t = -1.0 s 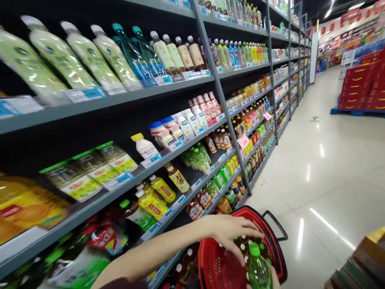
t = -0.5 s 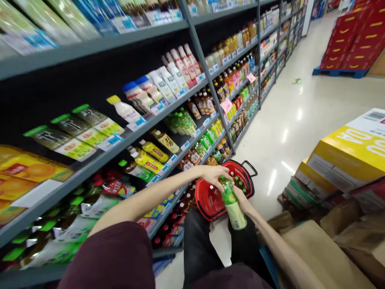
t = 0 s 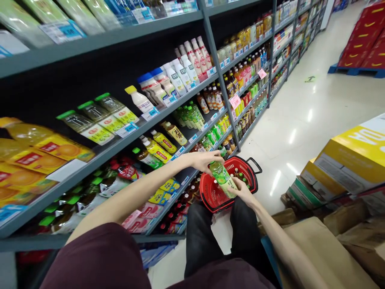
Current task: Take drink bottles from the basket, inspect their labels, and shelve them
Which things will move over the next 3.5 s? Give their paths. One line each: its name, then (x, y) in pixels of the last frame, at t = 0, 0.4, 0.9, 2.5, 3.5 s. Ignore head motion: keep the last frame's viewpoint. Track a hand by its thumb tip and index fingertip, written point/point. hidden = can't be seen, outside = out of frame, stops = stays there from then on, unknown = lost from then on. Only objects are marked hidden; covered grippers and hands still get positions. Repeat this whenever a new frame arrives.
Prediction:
green tea bottle with green cap and pale green label: (223, 178) (231, 173) (223, 147) (183, 110) hidden
left hand: (214, 176)/(223, 166) (223, 177)/(220, 163) (219, 152)/(216, 141) (201, 109)/(197, 100) (197, 225)/(195, 216)
right hand: (228, 188)/(227, 179) (231, 184)/(237, 173) (234, 184)/(234, 180) (234, 200)/(231, 198) (232, 195)/(229, 195)

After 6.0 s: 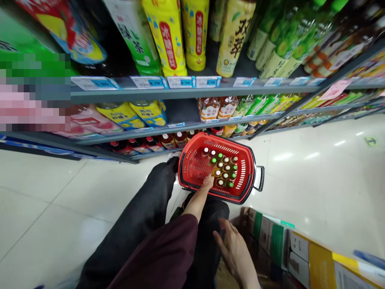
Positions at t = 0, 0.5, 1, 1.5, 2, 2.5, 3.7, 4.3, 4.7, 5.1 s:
yellow-label tea bottle with white cap and black characters: (214, 174) (193, 185) (200, 198) outside outside (193, 287) (194, 288) (194, 282) (194, 274) (195, 273)
left hand: (219, 180)/(217, 176) (200, 181)/(197, 175) (205, 194)/(207, 186) unknown
right hand: (216, 233)/(216, 222) (209, 233)/(209, 222) (206, 230)/(217, 208) outside outside/(192, 273) outside/(192, 260) outside/(193, 267) (205, 280)/(190, 258) (213, 271)/(192, 250) (213, 271)/(191, 254)

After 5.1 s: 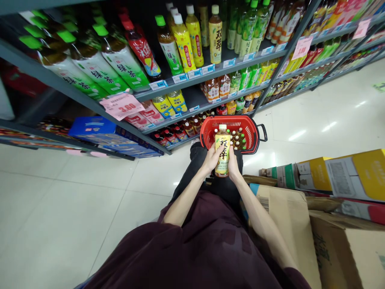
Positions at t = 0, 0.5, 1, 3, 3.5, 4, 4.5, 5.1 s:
left hand: (223, 146)/(225, 143) (218, 142)/(225, 142) (217, 142)/(225, 143) (221, 154)/(225, 145) (220, 149)/(224, 143) (225, 148)/(222, 142) (224, 145)/(220, 144) (224, 152)/(220, 145)

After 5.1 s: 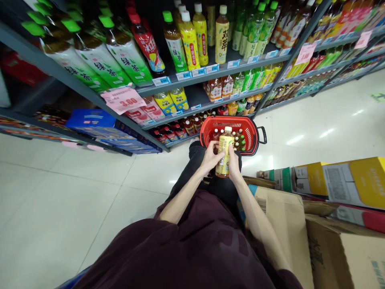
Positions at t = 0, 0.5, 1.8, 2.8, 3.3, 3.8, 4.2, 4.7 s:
left hand: (224, 152)/(221, 145) (221, 143)/(220, 143) (223, 155)/(226, 141) (221, 144)/(219, 143) (223, 150)/(220, 141) (226, 155)/(222, 138) (226, 151)/(221, 139) (220, 142)/(217, 143)
right hand: (230, 145)/(222, 149) (223, 148)/(220, 147) (229, 146)/(216, 150) (222, 149)/(217, 152) (226, 146)/(216, 150) (232, 145)/(218, 150) (232, 146)/(218, 149) (227, 146)/(214, 153)

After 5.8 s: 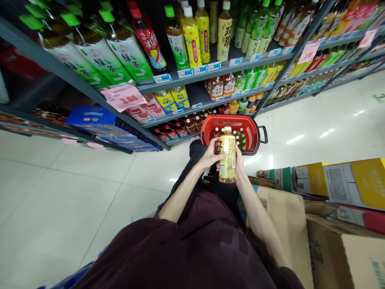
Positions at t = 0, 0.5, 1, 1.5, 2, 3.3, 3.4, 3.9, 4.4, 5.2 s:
yellow-label tea bottle with white cap and black characters: (227, 157) (226, 156) (220, 158) (220, 160) (223, 160) (224, 158) (223, 158) (221, 160) (222, 162) (225, 162)
left hand: (229, 155)/(223, 138) (227, 149)/(223, 136) (223, 145)/(218, 138) (221, 143)/(217, 140) (224, 145)/(220, 140) (227, 158)/(223, 137) (228, 157)/(223, 138) (224, 147)/(220, 140) (226, 145)/(221, 141) (230, 152)/(223, 141)
right hand: (234, 145)/(218, 150) (232, 145)/(218, 149) (222, 149)/(217, 150) (221, 150)/(217, 150) (226, 149)/(220, 153) (231, 144)/(219, 147) (231, 144)/(219, 147) (227, 145)/(218, 148) (228, 144)/(218, 149) (232, 146)/(219, 150)

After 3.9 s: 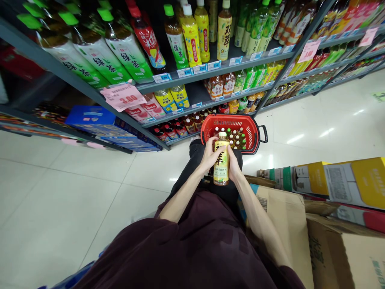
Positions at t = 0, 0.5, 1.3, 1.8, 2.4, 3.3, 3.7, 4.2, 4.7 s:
left hand: (224, 147)/(220, 139) (226, 145)/(221, 141) (230, 152)/(223, 140) (230, 158)/(226, 139) (231, 159)/(227, 139) (228, 155)/(225, 138) (229, 159)/(226, 139) (228, 152)/(224, 140) (226, 160)/(221, 146)
right hand: (227, 145)/(218, 148) (228, 144)/(218, 149) (232, 145)/(220, 149) (235, 144)/(221, 148) (235, 144)/(222, 146) (235, 144)/(220, 148) (236, 144)/(222, 147) (228, 146)/(219, 151) (215, 159)/(217, 152)

